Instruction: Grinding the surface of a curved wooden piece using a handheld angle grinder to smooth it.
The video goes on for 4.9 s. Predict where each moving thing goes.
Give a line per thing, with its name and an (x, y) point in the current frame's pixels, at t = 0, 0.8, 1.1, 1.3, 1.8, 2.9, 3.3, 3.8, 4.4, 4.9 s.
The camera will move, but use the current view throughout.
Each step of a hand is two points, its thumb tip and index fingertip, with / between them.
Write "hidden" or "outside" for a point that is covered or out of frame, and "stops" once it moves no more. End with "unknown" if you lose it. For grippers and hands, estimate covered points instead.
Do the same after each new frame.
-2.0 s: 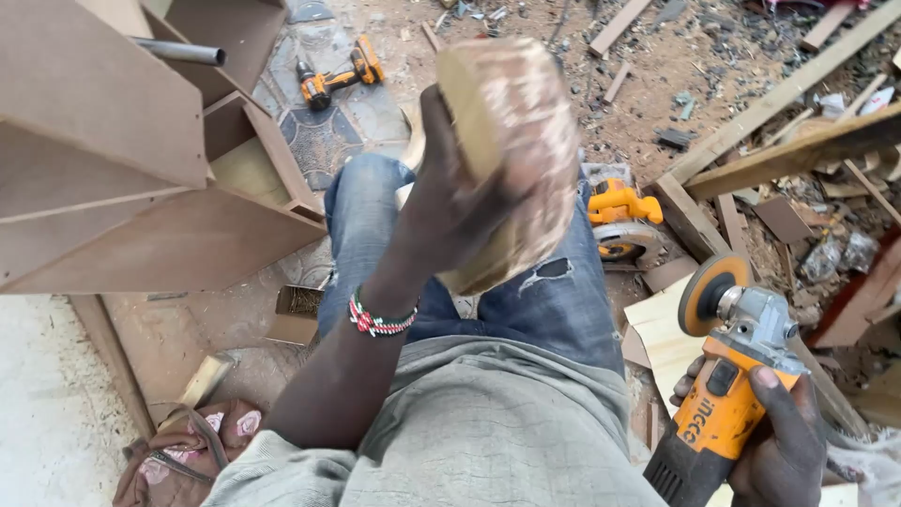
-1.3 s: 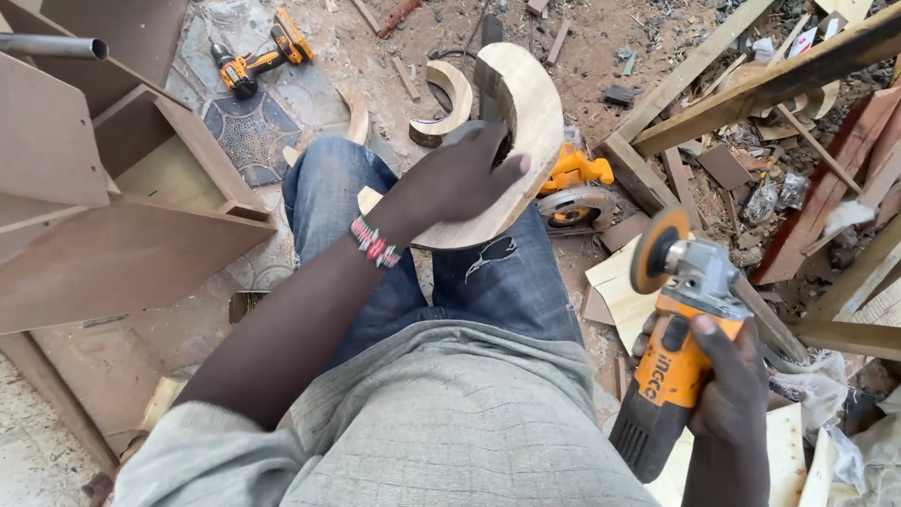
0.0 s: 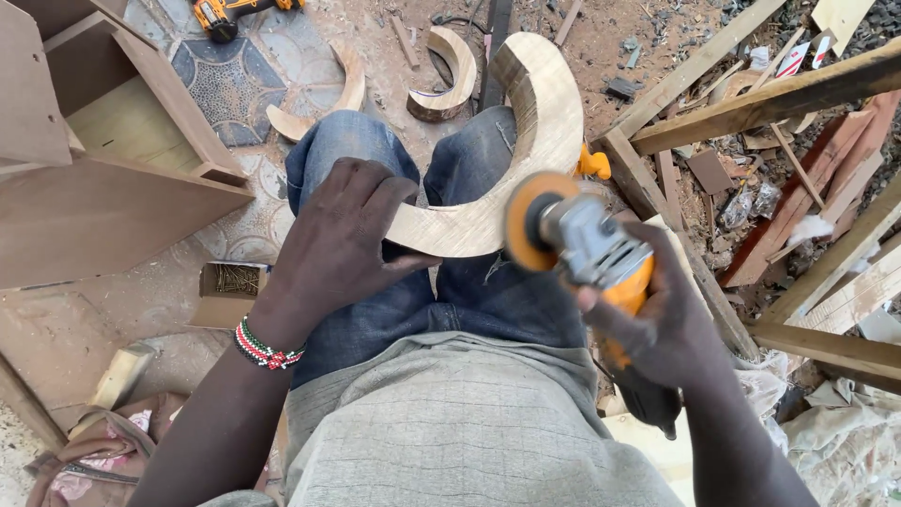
orange angle grinder: (615, 296) (642, 281) (599, 302) (620, 282) (630, 283) (619, 265) (589, 308) (598, 303) (561, 315) (632, 258)
left hand: (429, 260)/(412, 191) (426, 261)/(403, 208) (426, 259)/(402, 205) (425, 260)/(403, 207) (424, 258)/(399, 208) (425, 266)/(391, 214) (423, 264)/(394, 211) (423, 261)/(397, 211) (421, 260)/(395, 212) (416, 266)/(421, 182)
right hand: (584, 311)/(603, 237) (612, 282)/(647, 227) (561, 323)/(591, 253) (592, 304)/(622, 235) (596, 301)/(630, 244) (590, 274)/(615, 221) (556, 336)/(573, 263) (567, 317)/(585, 250) (532, 353)/(551, 270) (619, 239)/(630, 204)

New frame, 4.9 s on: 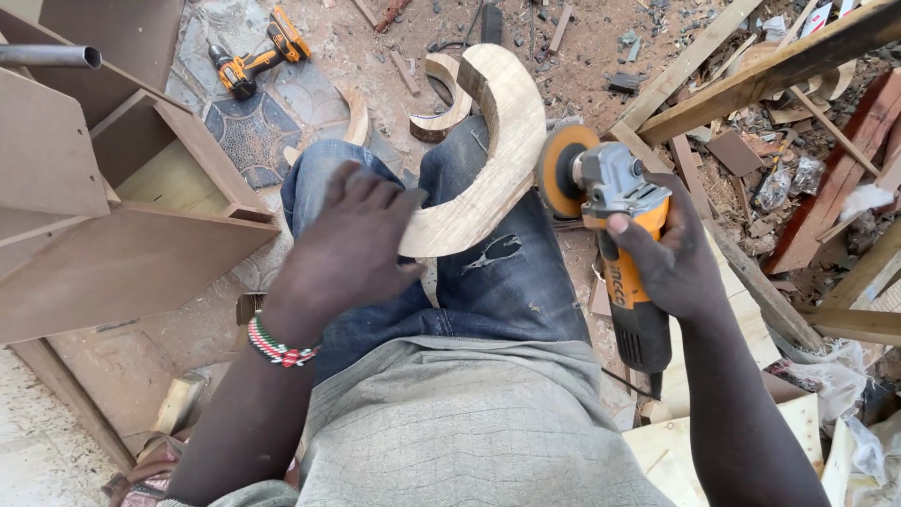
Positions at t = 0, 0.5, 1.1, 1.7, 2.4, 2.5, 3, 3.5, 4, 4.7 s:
large C-shaped wooden piece: (496, 187) (498, 156) (460, 231) (431, 233) (428, 238) (431, 239) (453, 231) (491, 185) (490, 210) (494, 162)
orange angle grinder: (629, 242) (584, 278) (652, 225) (678, 196) (685, 187) (684, 217) (599, 313) (671, 310) (689, 323) (651, 243)
left hand: (419, 270)/(417, 190) (434, 260)/(427, 194) (354, 248)/(398, 219) (375, 256)/(372, 172) (390, 262)/(374, 178) (394, 264)/(375, 182) (430, 273)/(386, 203) (518, 253)/(458, 168) (446, 201)/(461, 88) (444, 152)/(407, 77)
right hand: (612, 224)/(623, 189) (543, 307)/(572, 234) (635, 206)/(638, 167) (639, 155)/(646, 138) (651, 169)/(649, 130) (658, 201)/(651, 147) (570, 344)/(589, 266) (663, 311)/(685, 259) (705, 312)/(713, 253) (632, 240)/(624, 197)

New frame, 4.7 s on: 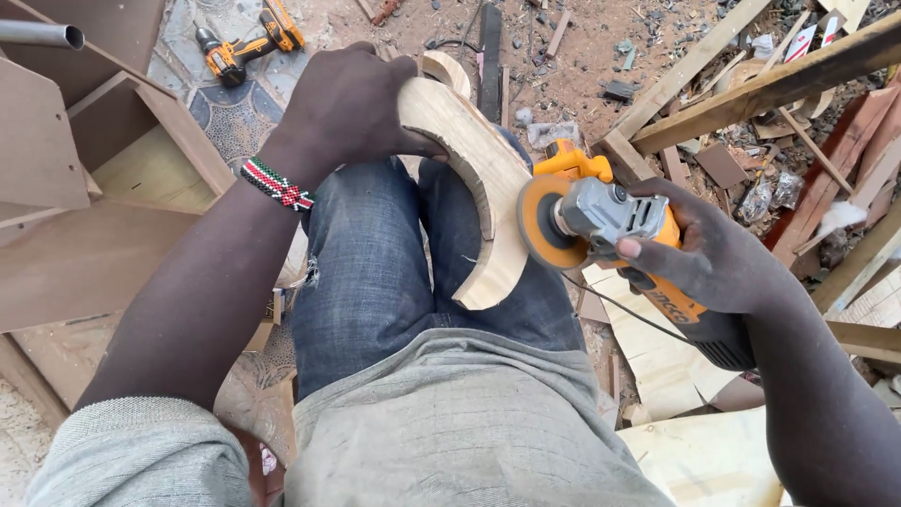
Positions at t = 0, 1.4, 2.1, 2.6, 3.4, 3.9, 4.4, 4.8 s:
large C-shaped wooden piece: (489, 169) (438, 155) (439, 151) (441, 152) (439, 149) (421, 269) (413, 318) (420, 319)
orange angle grinder: (648, 256) (639, 336) (660, 228) (647, 127) (648, 321) (667, 370) (663, 362) (652, 362)
left hand: (437, 159)/(399, 81) (422, 195)/(394, 95) (449, 183)/(409, 134) (451, 187)/(412, 130) (447, 187)/(400, 128) (460, 232)/(438, 233) (452, 249)/(444, 289) (375, 157)/(383, 222)
right hand: (629, 254)/(620, 208) (636, 321)/(629, 289) (651, 181)/(634, 217) (598, 76)/(601, 86) (650, 304)/(634, 274) (689, 347)/(670, 308) (691, 335)/(666, 299) (688, 329)/(656, 301)

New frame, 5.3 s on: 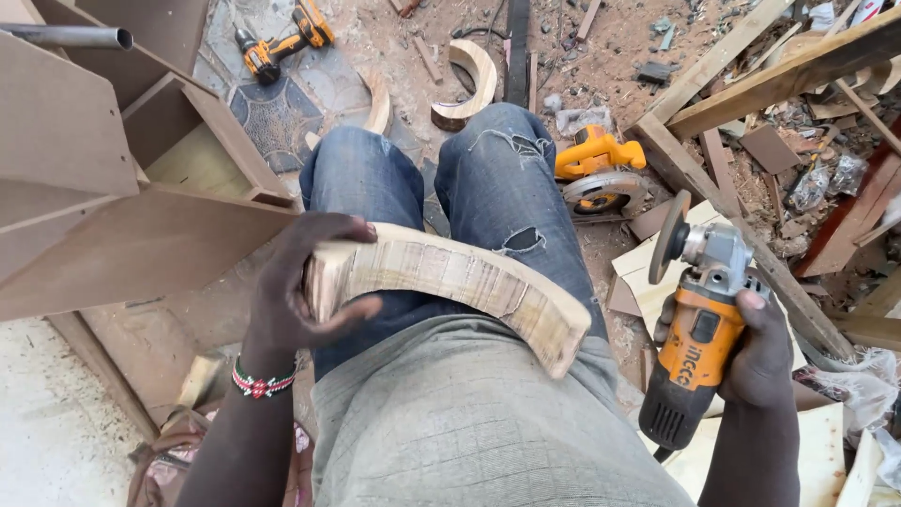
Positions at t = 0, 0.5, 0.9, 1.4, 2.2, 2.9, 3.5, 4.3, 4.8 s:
large C-shaped wooden piece: (450, 275) (472, 218) (465, 228) (472, 243) (462, 232) (465, 229) (458, 227) (517, 194) (520, 182)
orange angle grinder: (700, 324) (718, 305) (725, 202) (727, 109) (685, 227) (603, 295) (662, 189) (658, 169) (657, 229)
left hand: (385, 304)/(355, 230) (420, 100)/(400, 126) (391, 101)/(402, 128) (395, 107)/(400, 146) (373, 101)/(393, 144) (360, 103)/(391, 152) (343, 112)/(376, 161) (434, 299)/(417, 246) (442, 295)/(426, 247)
right hand: (749, 297)/(687, 283) (751, 273)/(715, 238) (725, 135)/(702, 168) (691, 66)/(692, 52) (681, 185)/(664, 168) (576, 316)/(598, 269) (669, 145)/(655, 149) (664, 102)/(641, 127) (659, 182)/(634, 181)

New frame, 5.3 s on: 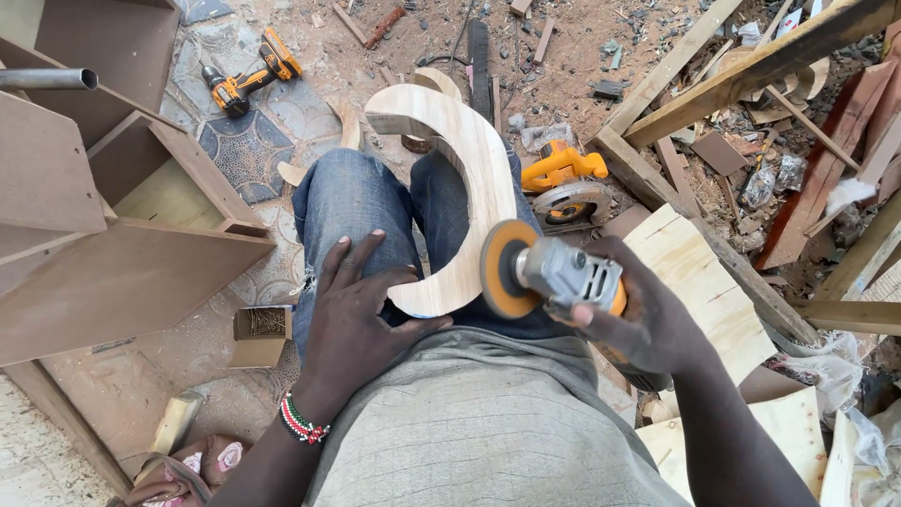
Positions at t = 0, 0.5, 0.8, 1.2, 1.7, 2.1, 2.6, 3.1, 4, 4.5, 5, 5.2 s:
large C-shaped wooden piece: (487, 183) (494, 183) (505, 186) (510, 186) (510, 191) (503, 171) (478, 158) (439, 163) (428, 178) stops
orange angle grinder: (588, 296) (625, 252) (650, 190) (681, 211) (652, 244) (649, 278) (645, 318) (649, 347) (636, 209) (626, 287) (594, 310) (614, 307)
left hand: (446, 323)/(414, 279) (463, 333)/(439, 282) (504, 342)/(476, 296) (437, 180)/(422, 82) (454, 181)/(439, 114) (452, 175)/(423, 116) (444, 181)/(389, 154) (398, 204)/(360, 147) (437, 207)/(429, 158) (438, 202)/(425, 156) (445, 201)/(418, 158) (447, 199)/(417, 159)
right hand: (573, 313)/(564, 270) (609, 240)/(600, 213) (647, 139)/(632, 141) (698, 160)/(669, 151) (638, 206)/(622, 191) (646, 248)/(634, 220) (640, 306)/(630, 277) (631, 334)/(632, 294) (633, 157)/(617, 168) (621, 267)/(607, 245) (569, 332)/(582, 289) (589, 318)/(597, 282)

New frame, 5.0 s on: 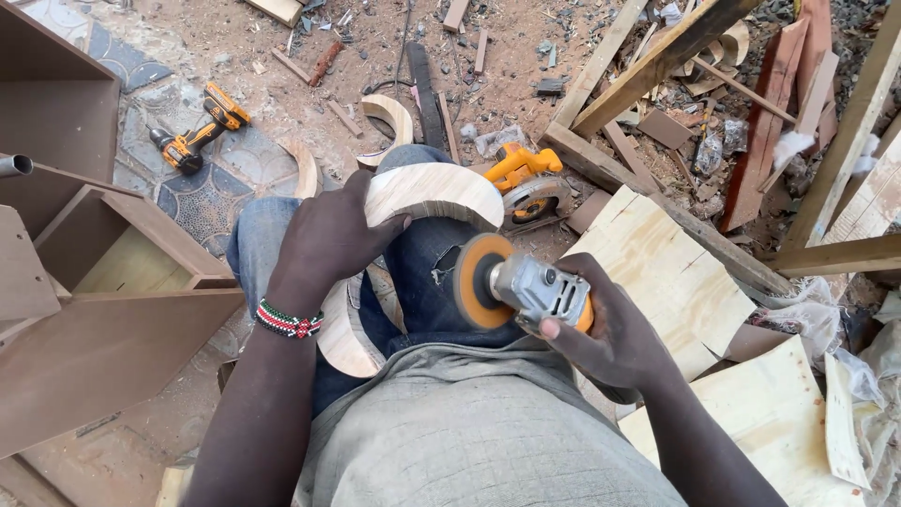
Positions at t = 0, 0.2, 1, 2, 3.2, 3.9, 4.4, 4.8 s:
large C-shaped wooden piece: (383, 197) (382, 198) (379, 203) (382, 224) (203, 76) (198, 75) (165, 29) (185, 50)
orange angle grinder: (560, 303) (578, 296) (592, 261) (634, 316) hidden (436, 34) (447, 34) (446, 38)
left hand: (401, 222)/(370, 185) (403, 219)/(370, 185) (408, 217)/(373, 186) (388, 197)/(393, 198) (127, 81)/(151, 72) (132, 54)/(148, 48) (182, 34)/(163, 21) (192, 51)/(162, 21)
right hand: (539, 328)/(546, 285) (554, 311)/(559, 275) (600, 229)/(582, 211) (628, 295)/(637, 274) unknown

